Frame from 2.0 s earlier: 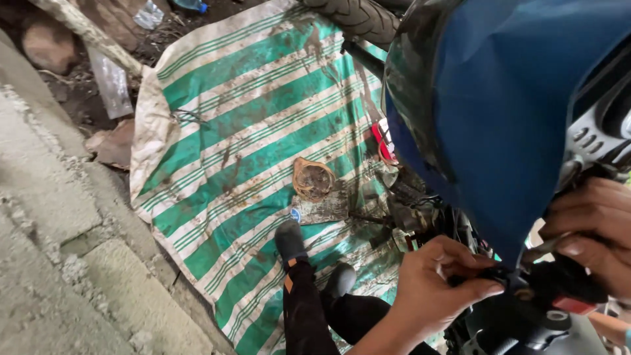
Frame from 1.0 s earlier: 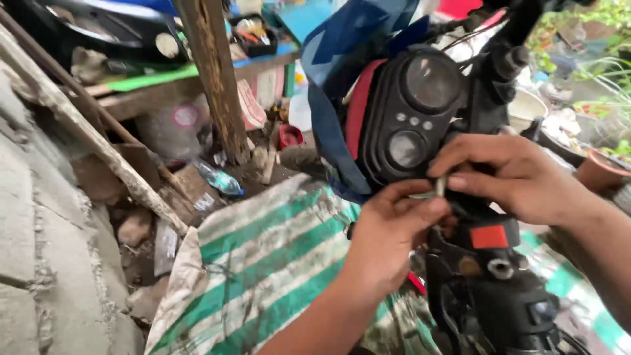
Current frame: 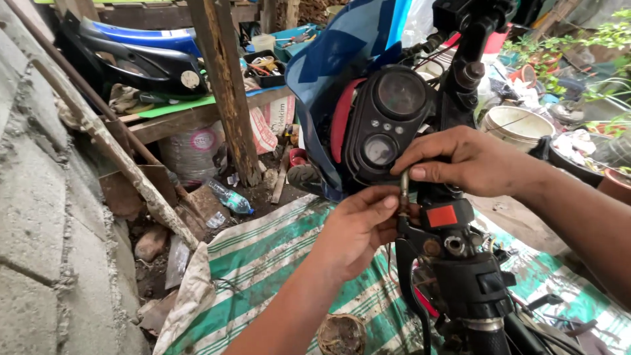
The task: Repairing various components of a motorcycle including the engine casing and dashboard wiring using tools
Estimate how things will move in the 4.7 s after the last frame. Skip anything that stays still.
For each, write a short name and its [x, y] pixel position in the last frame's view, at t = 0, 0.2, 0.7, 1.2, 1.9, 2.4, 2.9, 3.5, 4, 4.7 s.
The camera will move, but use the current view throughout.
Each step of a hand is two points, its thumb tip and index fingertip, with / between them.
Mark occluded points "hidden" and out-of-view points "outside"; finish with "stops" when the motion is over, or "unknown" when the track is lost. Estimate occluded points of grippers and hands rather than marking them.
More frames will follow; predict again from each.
motorcycle handlebar with gauges and blue cowl: [422, 133] [422, 133] [422, 133] [422, 133] [422, 133] [422, 133] [422, 133] [424, 142] [424, 180] [424, 181]
clutch cable with metal elbow and adjuster: [404, 187] [404, 189] [405, 192] [404, 192] [410, 203] [409, 188] [399, 180] [408, 175] [404, 210] [403, 237]
black clutch lever: [407, 281] [407, 281] [407, 281] [407, 281] [407, 281] [407, 281] [407, 281] [412, 301] [404, 332] [400, 326]
left hand: [395, 200]/[402, 194] [395, 200]/[402, 194] [384, 204]/[396, 193] [360, 205]/[373, 205] [389, 218]/[393, 214] [399, 206]/[404, 199] [401, 189]/[403, 194] [409, 176]/[416, 191] [401, 223]/[412, 234] [385, 263]/[395, 247]
right hand: [411, 179]/[394, 174] [410, 179]/[392, 175] [410, 174]/[394, 185] [411, 183]/[392, 186] [405, 210]/[410, 215] [427, 139]/[410, 140] [533, 282]/[532, 249] outside/[445, 329] outside outside

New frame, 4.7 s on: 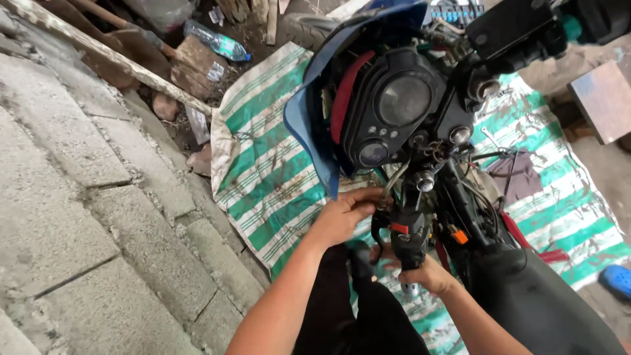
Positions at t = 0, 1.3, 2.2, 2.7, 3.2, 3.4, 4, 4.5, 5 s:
clutch cable with metal elbow and adjuster: [390, 185] [389, 184] [385, 182] [386, 187] [381, 193] [381, 194] [384, 201] stops
black clutch lever: [377, 235] [386, 240] [376, 248] [371, 261] stops
left hand: [373, 207]/[383, 192] [387, 200]/[393, 184] [365, 203]/[373, 187] [364, 203]/[371, 188] [372, 201]/[376, 189] [380, 201]/[380, 187] [380, 206]/[375, 194] [377, 210]/[380, 200] [382, 208]/[383, 198]
right hand: [400, 278]/[378, 246] [391, 272]/[390, 254] [390, 275]/[383, 246] [416, 269]/[426, 226] [377, 192]/[375, 185] [373, 199]/[368, 187] [368, 202]/[378, 199] [369, 195]/[373, 191] [375, 202]/[389, 197]

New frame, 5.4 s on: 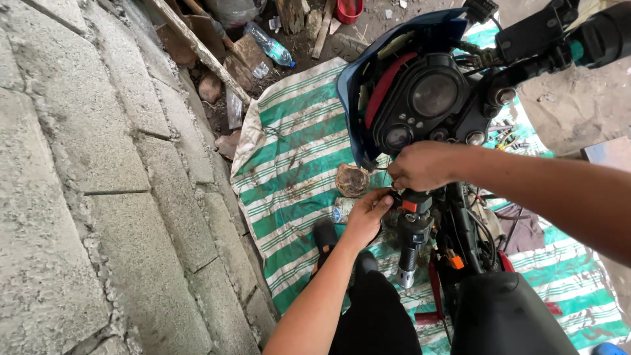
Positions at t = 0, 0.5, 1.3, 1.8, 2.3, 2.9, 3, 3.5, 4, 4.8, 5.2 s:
clutch cable with metal elbow and adjuster: [397, 188] [397, 187] [395, 191] [396, 190] [395, 191] [395, 192] [397, 192] [395, 188] [396, 187] [401, 173] [400, 170]
left hand: [392, 194]/[394, 189] [389, 188]/[394, 182] [395, 197]/[399, 192] [395, 196]/[399, 190] [394, 194]/[397, 187] [394, 196]/[396, 189] [387, 188]/[393, 184] [397, 192]/[399, 186] [396, 191]/[399, 185] [402, 186]/[398, 174] [402, 178]/[397, 170]
right hand: [391, 185]/[396, 184] [387, 182]/[396, 181] [388, 185]/[398, 185] [387, 183]/[405, 180] [384, 182]/[400, 187] [387, 183]/[403, 188] [389, 188]/[400, 185] [384, 179]/[403, 186] [385, 179]/[395, 178] [425, 248]/[401, 230] [386, 262]/[379, 229]

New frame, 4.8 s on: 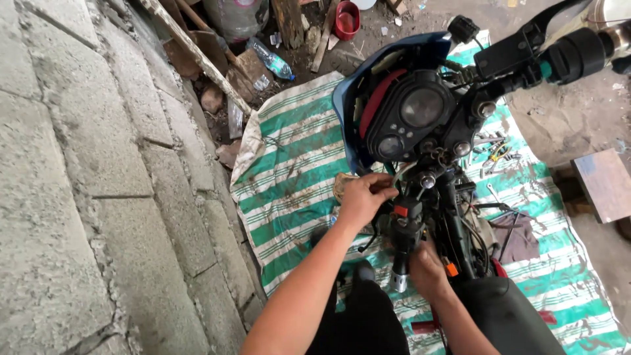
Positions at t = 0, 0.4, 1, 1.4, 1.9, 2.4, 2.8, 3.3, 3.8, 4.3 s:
clutch cable with metal elbow and adjuster: [397, 177] [396, 175] [392, 188] [391, 191] [390, 194] [390, 196] [389, 196] [390, 196] stops
left hand: [398, 191]/[394, 179] [398, 183]/[393, 175] [382, 190]/[388, 185] [389, 201]/[395, 198] [391, 204]/[392, 197] [389, 203]/[392, 196] [388, 206]/[390, 198] [387, 205]/[390, 198] [391, 207]/[392, 202] [391, 208]/[395, 204]
right hand: [420, 250]/[397, 234] [383, 265]/[376, 233] [387, 175]/[392, 175] [382, 185]/[397, 183] [378, 183]/[397, 191] [387, 193]/[393, 189] [385, 194]/[388, 189] [381, 189]/[390, 190] [383, 192]/[397, 195] [386, 198]/[385, 193]

